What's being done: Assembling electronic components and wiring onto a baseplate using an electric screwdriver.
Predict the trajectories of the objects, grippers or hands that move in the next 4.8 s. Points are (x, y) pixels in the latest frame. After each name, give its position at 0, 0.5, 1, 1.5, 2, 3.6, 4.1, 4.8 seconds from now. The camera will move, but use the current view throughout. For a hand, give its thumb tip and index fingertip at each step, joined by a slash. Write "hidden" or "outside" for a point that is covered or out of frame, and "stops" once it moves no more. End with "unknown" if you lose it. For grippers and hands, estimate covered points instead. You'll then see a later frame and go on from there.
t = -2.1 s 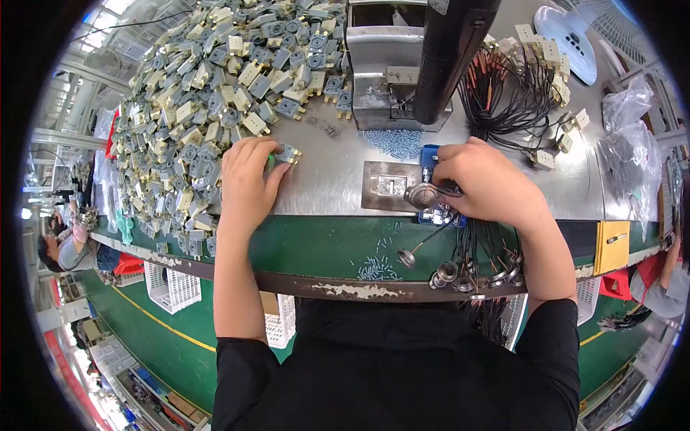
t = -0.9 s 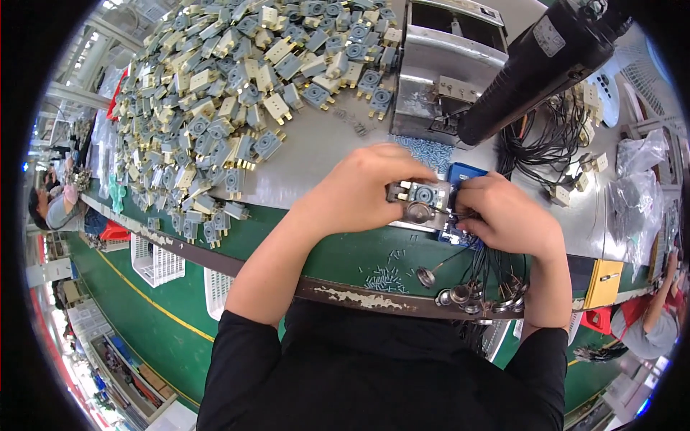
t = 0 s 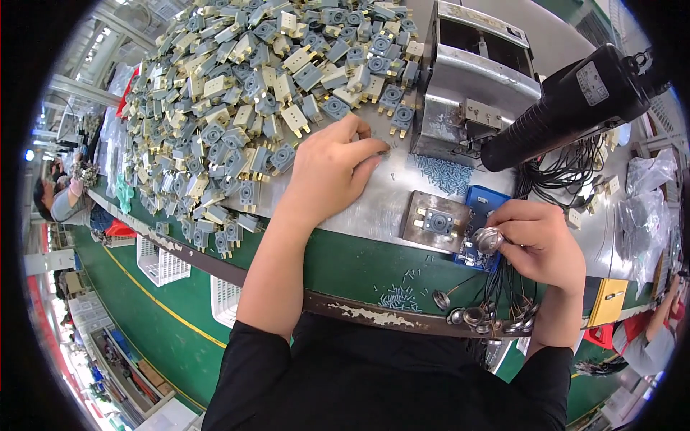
round metal capsule with black wire: (487, 240) (475, 229) (465, 225) (502, 217) (492, 217) (468, 198) (444, 202) (439, 218)
left hand: (377, 163)/(383, 148) (376, 155)/(377, 142) (350, 119)/(357, 115) (421, 165)/(425, 166) (456, 211)/(453, 205) (435, 235)/(438, 215) (446, 225)/(458, 187) (435, 233)/(446, 204)
right hand: (499, 246)/(496, 237) (494, 240)/(487, 230) (486, 238)/(484, 232) (469, 242)/(476, 224) (465, 233)/(474, 212) (496, 213)/(487, 198) (476, 215)/(471, 200) (475, 221)/(466, 211)

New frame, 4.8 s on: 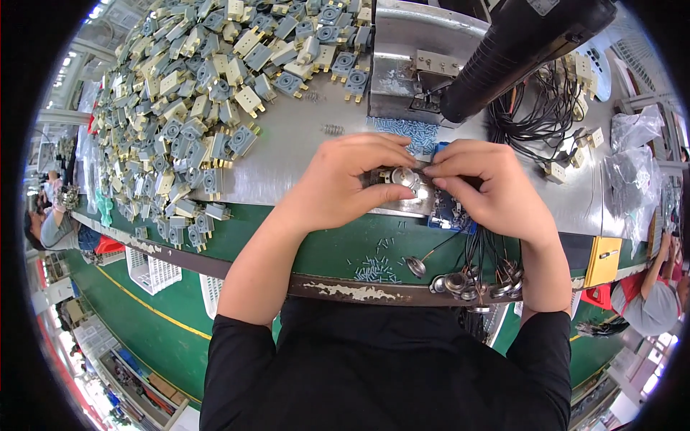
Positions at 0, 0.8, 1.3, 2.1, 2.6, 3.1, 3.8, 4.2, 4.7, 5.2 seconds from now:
black electric screwdriver: (517, 45) (517, 45) (517, 45) (517, 45) (517, 45) (539, 16) (512, 3) (540, 68) (519, 135) (492, 158)
left hand: (403, 197)/(411, 164) (402, 205)/(410, 176) (404, 204)/(417, 176) (406, 203)/(410, 172) (407, 199)/(417, 176) (406, 209)/(416, 181) (404, 208)/(413, 181) (407, 205)/(415, 177) stops
right hand: (444, 179)/(433, 169) (447, 194)/(432, 183) (454, 178)/(437, 166) (431, 180)/(428, 160) (649, 134)/(621, 53) unknown

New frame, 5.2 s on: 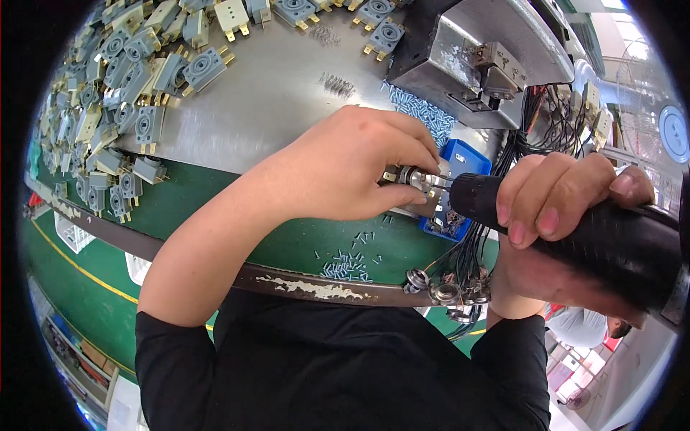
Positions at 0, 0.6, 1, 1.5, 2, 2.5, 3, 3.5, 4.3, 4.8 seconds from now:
grey and cream switch block with brass terminals: (402, 175) (402, 175) (402, 175) (402, 175) (402, 175) (402, 175) (402, 175) (402, 175) (407, 178) (407, 215)
round metal capsule with black wire: (418, 180) (419, 181) (413, 182) (413, 183) (414, 183) (421, 180) (420, 182) (414, 177) (426, 181) (424, 220)
black electric screwdriver: (593, 228) (649, 173) (638, 108) (638, 98) (639, 96) (628, 177) (593, 177) (592, 212) (635, 194) (605, 151)
left hand: (416, 197)/(430, 170) (408, 200)/(429, 170) (405, 203)/(425, 172) (404, 204)/(425, 175) (407, 204)/(424, 173) (413, 200)/(429, 168) (415, 201)/(427, 173) (417, 196)/(427, 167) (414, 198)/(435, 172) (418, 232)/(433, 211)

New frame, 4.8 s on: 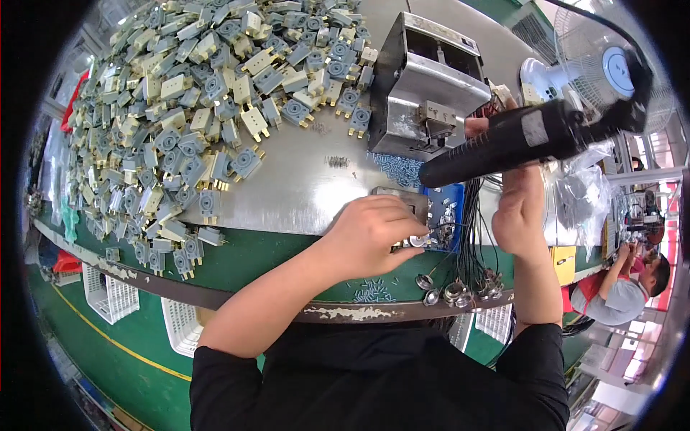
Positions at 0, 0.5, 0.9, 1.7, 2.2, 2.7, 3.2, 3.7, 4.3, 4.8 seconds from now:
grey and cream switch block with brass terminals: (408, 242) (410, 222) (388, 211) (550, 164) stops
round metal capsule with black wire: (417, 240) (423, 226) (410, 213) hidden hidden hidden hidden hidden hidden hidden
black electric screwdriver: (512, 140) (509, 103) stops
round metal capsule with black wire: hidden hidden hidden hidden (494, 293) (571, 232) (418, 227) (396, 221) (424, 215) (424, 233)
left hand: (416, 250)/(421, 232) (423, 240)/(418, 213) (416, 227)/(402, 191) (419, 264)/(416, 243) (422, 266)/(425, 253) (427, 263)/(430, 252) (427, 227)/(419, 183) (401, 233)/(396, 215) (420, 212)/(430, 206) (424, 250)/(427, 234)
right hand: (523, 189)/(504, 105) (429, 247)/(431, 212) (420, 230)/(424, 200) (550, 138)/(564, 140) (471, 202)/(479, 204) (521, 190)/(502, 194) (446, 239)/(451, 231) (437, 228)/(433, 221) (445, 219)/(445, 211) (430, 245)/(448, 228)

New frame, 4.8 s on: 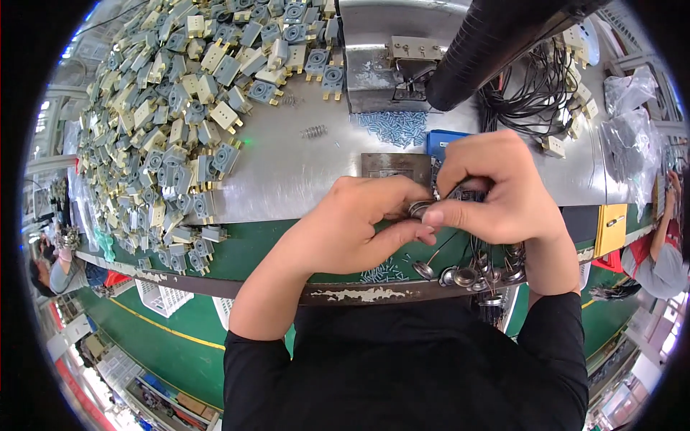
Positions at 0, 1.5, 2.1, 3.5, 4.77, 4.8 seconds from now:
round metal capsule with black wire: (420, 209) (410, 169) (467, 190) (501, 161) (517, 169) (515, 169)
grey and cream switch block with brass terminals: (332, 79) (332, 79) (334, 77) (366, 207) (393, 183) (393, 183)
left hand: (425, 229)/(428, 208) (409, 174)/(421, 156) (337, 93)/(316, 82) (375, 196)/(384, 169) (369, 178)/(368, 158) (359, 164)/(354, 143)
right hand: (425, 226)/(449, 201) (452, 195)/(420, 157) (475, 184)/(463, 165) (480, 167)/(480, 157) (480, 179)/(468, 170) (481, 179)/(469, 171)

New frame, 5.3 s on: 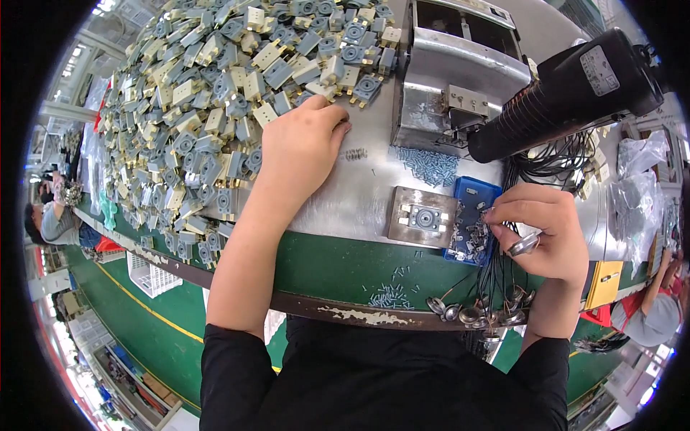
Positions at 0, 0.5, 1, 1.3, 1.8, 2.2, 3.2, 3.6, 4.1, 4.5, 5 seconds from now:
round metal capsule with black wire: (524, 245) (488, 236) (475, 204) (466, 189) (430, 200) (427, 216) (425, 220) (429, 218) (432, 219) (428, 218) (435, 218)
left hand: (347, 126)/(341, 121) (326, 115)/(330, 112) (418, 226)/(424, 212) (417, 228)/(423, 210) (429, 218)/(442, 182) (420, 230)/(426, 203) (421, 235)/(435, 208) (425, 234)/(437, 207) (426, 237)/(436, 207) (425, 234)/(432, 204) (428, 232)/(445, 210)
right hand: (502, 233)/(493, 221) (504, 246)/(494, 240) (493, 233)/(492, 216) (491, 222)/(483, 201) (466, 210)/(458, 200) (462, 218)/(457, 210) (467, 215)/(459, 208) (474, 206)/(461, 193) (459, 212)/(459, 192) (452, 213)/(443, 193) (672, 183)/(654, 102)

